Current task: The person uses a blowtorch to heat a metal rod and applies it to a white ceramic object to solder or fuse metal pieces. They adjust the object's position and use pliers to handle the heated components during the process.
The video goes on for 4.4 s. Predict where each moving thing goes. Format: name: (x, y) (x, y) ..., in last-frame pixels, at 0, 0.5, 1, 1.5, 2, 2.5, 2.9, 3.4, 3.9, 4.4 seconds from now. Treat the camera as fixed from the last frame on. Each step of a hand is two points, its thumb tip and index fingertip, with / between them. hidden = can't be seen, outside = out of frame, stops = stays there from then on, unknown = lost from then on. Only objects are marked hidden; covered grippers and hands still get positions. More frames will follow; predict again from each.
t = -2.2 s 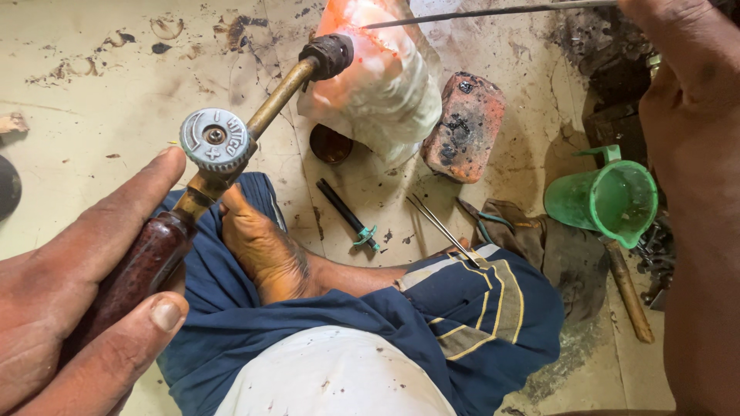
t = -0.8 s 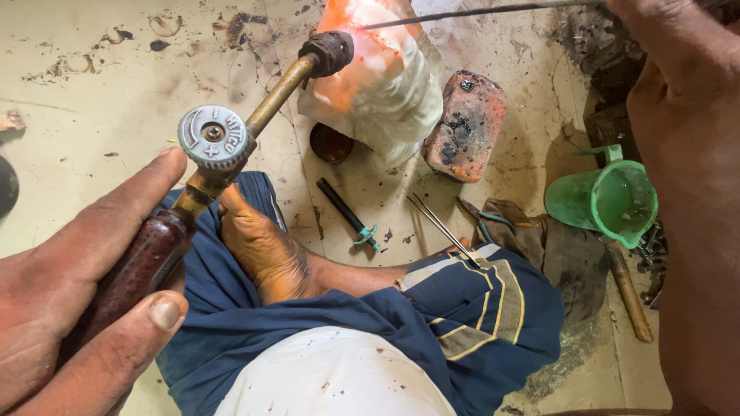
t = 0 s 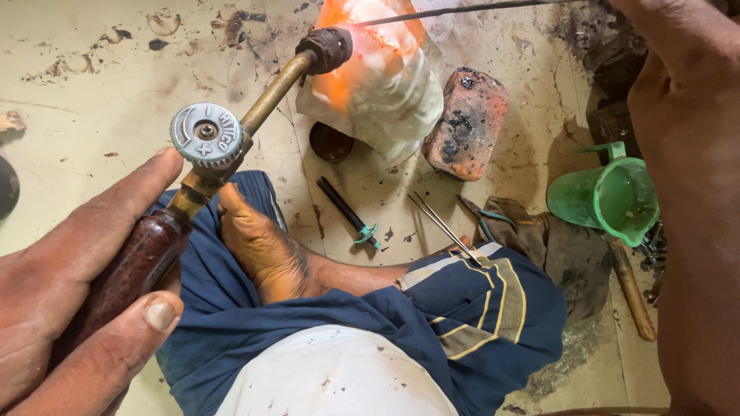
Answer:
brass blowtorch with dark red handle: (203, 172) (201, 173) (187, 172) (196, 184) (190, 178) (191, 179) (184, 176) (223, 227) (204, 212) (201, 211)
thin metal rod: (493, 6) (493, 10) (487, 25) (486, 18) (484, 12) (484, 11) (484, 13) (522, 80) (487, 88) (483, 90)
left hand: (169, 303)/(151, 174) (168, 301)/(154, 171) (154, 305)/(132, 187) (164, 315)/(144, 188) (156, 315)/(132, 195) (151, 319)/(130, 197) (150, 313)/(122, 196) (194, 334)/(180, 216) (169, 332)/(152, 220) (170, 331)/(155, 211)
right hand: (653, 36)/outside (657, 46)/(627, 10) (648, 53)/(620, 26) (646, 51)/(611, 15) (640, 41)/(612, 5) (637, 42)/(610, 2) (642, 39)/(610, 2) (671, 143)/(642, 124) (594, 168)/(576, 137) (584, 158)/(568, 133)

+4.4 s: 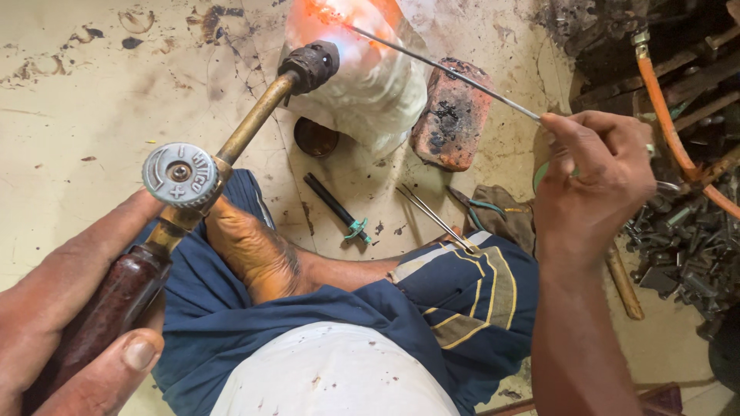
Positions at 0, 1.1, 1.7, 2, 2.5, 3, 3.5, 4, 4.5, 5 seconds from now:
brass blowtorch with dark red handle: (182, 211) (173, 212) (169, 208) (168, 208) (174, 209) (175, 213) (227, 236) (207, 229) (204, 224) (213, 215)
thin metal rod: (465, 80) (472, 60) (472, 64) (471, 67) (470, 64) (471, 59) (489, 81) (487, 87) (487, 89) (499, 81)
left hand: (154, 334)/(133, 214) (146, 332)/(127, 215) (151, 325)/(128, 210) (149, 325)/(126, 210) (153, 325)/(130, 211) (160, 320)/(133, 216) (188, 340)/(173, 233) (188, 341)/(164, 226) (181, 333)/(157, 223) (177, 333)/(164, 218)
right hand: (568, 145)/(550, 120) (593, 126)/(566, 101) (596, 129)/(570, 109) (600, 143)/(570, 116) (601, 146)/(569, 108) (602, 138)/(573, 103) (604, 160)/(585, 132) (582, 156)/(574, 138) (600, 159)/(578, 135) (625, 152)/(600, 127)

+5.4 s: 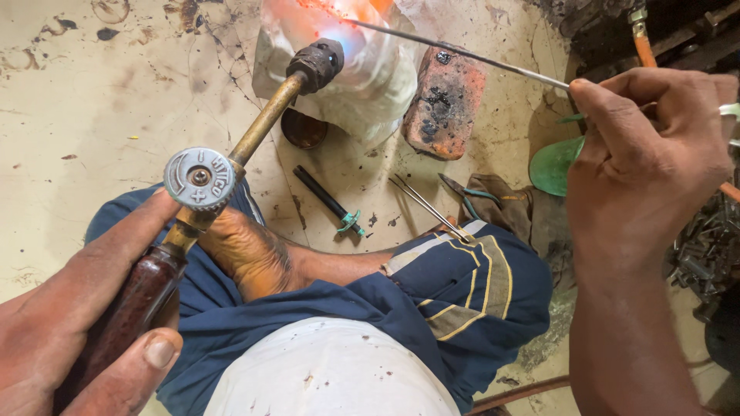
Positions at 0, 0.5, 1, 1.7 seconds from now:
thin metal rod: (481, 58) (486, 54) (489, 50) (488, 42)
right hand: (614, 124)/(586, 105) (623, 116)/(595, 101) (633, 120)/(600, 101) (638, 114)/(603, 91)

